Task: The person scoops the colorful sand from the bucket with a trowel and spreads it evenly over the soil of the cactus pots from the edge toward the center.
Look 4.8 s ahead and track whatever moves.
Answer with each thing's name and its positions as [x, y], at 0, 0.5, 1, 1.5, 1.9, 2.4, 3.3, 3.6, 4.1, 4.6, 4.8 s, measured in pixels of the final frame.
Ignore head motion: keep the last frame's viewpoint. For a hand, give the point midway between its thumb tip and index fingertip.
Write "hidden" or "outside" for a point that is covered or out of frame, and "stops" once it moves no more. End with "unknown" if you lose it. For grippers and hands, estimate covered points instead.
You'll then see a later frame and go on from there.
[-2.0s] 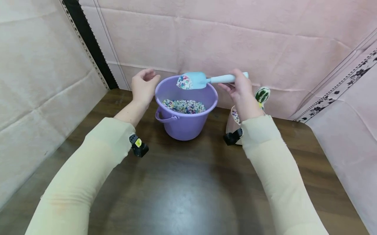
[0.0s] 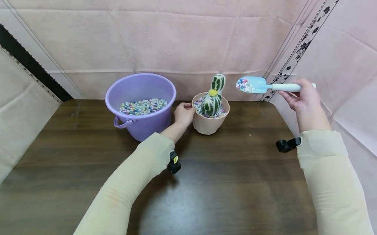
light blue trowel: [267, 87] [260, 91] [252, 95] [251, 95] [249, 92] [246, 89] [243, 89] [245, 89] [252, 86] [267, 72] [269, 64]
left hand: [191, 107] [190, 107] [190, 105] [190, 105] [190, 105] [190, 105] [189, 105] [188, 105] [193, 104] [184, 89] [172, 79]

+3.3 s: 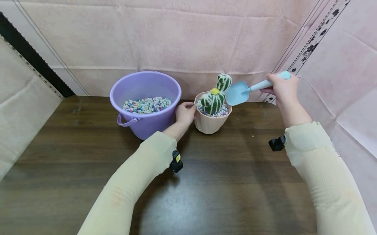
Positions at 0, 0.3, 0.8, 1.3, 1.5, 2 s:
light blue trowel: [249, 90] [251, 90] [259, 87] [274, 73] [277, 65] [262, 56]
left hand: [194, 104] [193, 104] [198, 104] [190, 89] [178, 78] [144, 67]
right hand: [267, 76] [271, 76] [283, 72] [305, 58] [311, 54] [294, 44]

